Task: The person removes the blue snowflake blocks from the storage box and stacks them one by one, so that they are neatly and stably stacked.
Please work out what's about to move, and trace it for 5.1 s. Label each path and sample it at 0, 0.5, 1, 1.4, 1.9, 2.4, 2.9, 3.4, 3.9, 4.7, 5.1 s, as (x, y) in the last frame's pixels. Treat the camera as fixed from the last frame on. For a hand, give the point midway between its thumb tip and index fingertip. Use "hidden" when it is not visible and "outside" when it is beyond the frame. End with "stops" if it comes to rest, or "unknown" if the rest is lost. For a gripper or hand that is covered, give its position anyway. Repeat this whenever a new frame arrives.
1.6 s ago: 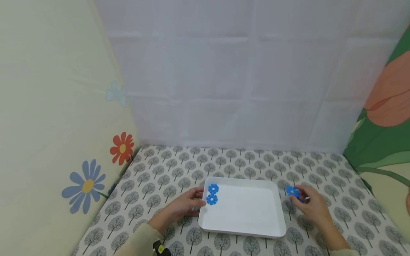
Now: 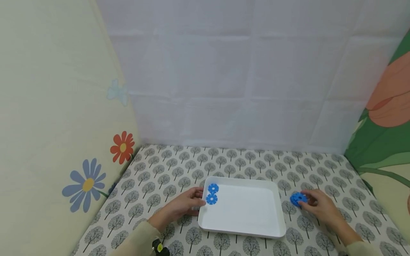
right hand: (285, 196) (284, 197) (284, 193) (261, 188) (226, 191) (207, 194) (198, 199) stops

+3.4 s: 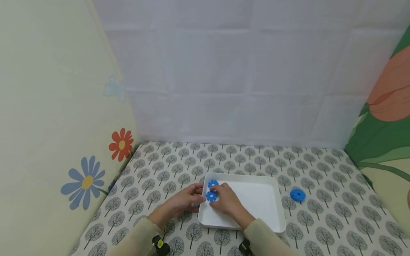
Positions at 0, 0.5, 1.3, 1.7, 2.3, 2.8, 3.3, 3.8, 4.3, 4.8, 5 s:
blue snowflake block: (211, 196) (211, 197) (211, 197) (213, 196) (233, 187) (258, 183) (280, 183) (296, 185) (302, 190) (303, 193) (302, 193)
right hand: (197, 196) (197, 195) (197, 196) (198, 195) (218, 186) (242, 182) (265, 181) (279, 183) (285, 187) (285, 191) (285, 192)

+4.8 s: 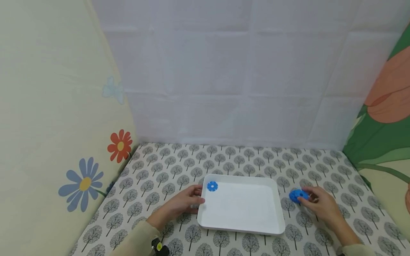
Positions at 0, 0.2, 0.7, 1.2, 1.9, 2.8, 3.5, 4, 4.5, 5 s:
right hand: (285, 193) (284, 193) (283, 194) (283, 193) (268, 183) (220, 183) (205, 185) (201, 186) stops

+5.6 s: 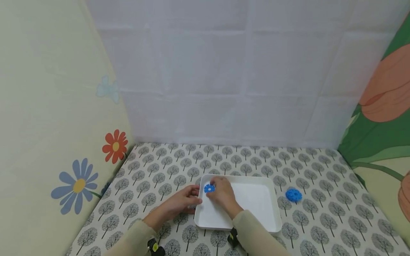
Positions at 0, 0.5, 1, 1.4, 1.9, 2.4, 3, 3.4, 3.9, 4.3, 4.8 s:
blue snowflake block: (209, 188) (209, 189) (209, 189) (210, 189) (220, 186) (237, 186) (254, 185) (272, 187) (292, 186) (298, 191) (297, 194)
right hand: (195, 189) (196, 189) (196, 189) (196, 189) (205, 186) (221, 185) (240, 184) (257, 186) (277, 186) (282, 190) (281, 192)

